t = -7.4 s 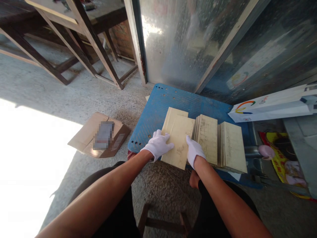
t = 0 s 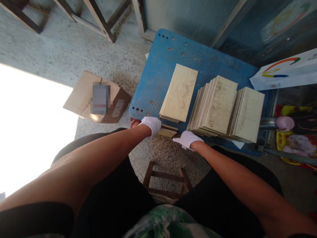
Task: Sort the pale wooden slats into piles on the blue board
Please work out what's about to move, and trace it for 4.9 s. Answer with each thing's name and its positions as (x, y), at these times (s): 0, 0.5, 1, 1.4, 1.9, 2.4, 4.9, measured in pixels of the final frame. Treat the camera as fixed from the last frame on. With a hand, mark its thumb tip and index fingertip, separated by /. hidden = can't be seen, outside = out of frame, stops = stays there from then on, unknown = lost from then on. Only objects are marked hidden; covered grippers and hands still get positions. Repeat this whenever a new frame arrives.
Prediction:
pale wooden slat: (180, 93) (180, 93) (180, 93) (182, 96) (182, 98) (182, 98) (170, 131)
right hand: (172, 140)/(179, 141) (184, 114)/(189, 113) (181, 104)/(179, 106) (185, 106)/(182, 111) (184, 102)/(182, 107) (185, 98)/(185, 103) (174, 134)/(176, 135)

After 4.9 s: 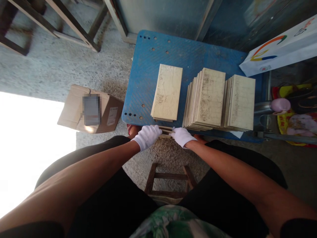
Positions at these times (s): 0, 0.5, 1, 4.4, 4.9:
right hand: (170, 134)/(172, 134) (169, 135)/(171, 135) (169, 135)/(169, 135) (171, 96)/(174, 101) (174, 97)/(177, 103)

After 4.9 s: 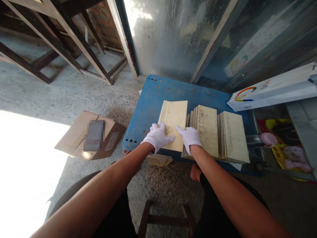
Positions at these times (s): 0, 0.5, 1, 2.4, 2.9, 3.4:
pale wooden slat: (174, 125) (170, 140) (162, 161) (167, 160) (163, 161) (163, 160)
left hand: (174, 138)/(162, 125) (163, 123)/(157, 106) unknown
right hand: (175, 128)/(178, 132) (171, 148)/(170, 145) (167, 174)/(166, 170) (179, 162)/(184, 161) (177, 167)/(182, 163) (175, 162)/(180, 158)

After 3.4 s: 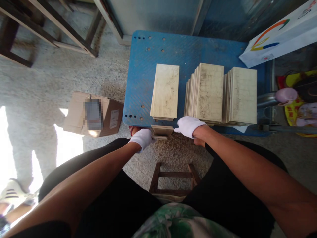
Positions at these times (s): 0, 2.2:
left hand: (154, 141)/(151, 139) (154, 107)/(156, 103)
right hand: (174, 130)/(180, 127) (168, 103)/(173, 110)

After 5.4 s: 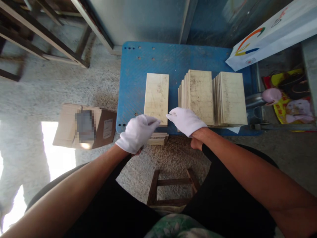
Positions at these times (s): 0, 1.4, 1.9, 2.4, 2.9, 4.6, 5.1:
pale wooden slat: (157, 99) (161, 100) (148, 120) (160, 129) (155, 146) (152, 143) (152, 143)
pale wooden slat: hidden (152, 94) (152, 94) (152, 94) (152, 94) (152, 94) (152, 101)
left hand: (159, 122)/(156, 125) (156, 117)/(154, 114) (127, 86)/(133, 84) (153, 112)/(155, 108) (157, 141)/(161, 137) (145, 121)/(148, 121) (151, 124)/(150, 119)
right hand: (167, 115)/(171, 119) (165, 102)/(169, 110) (159, 127)/(169, 134) (165, 116)/(171, 111) (165, 144)/(170, 143) (164, 113)/(168, 112) unknown

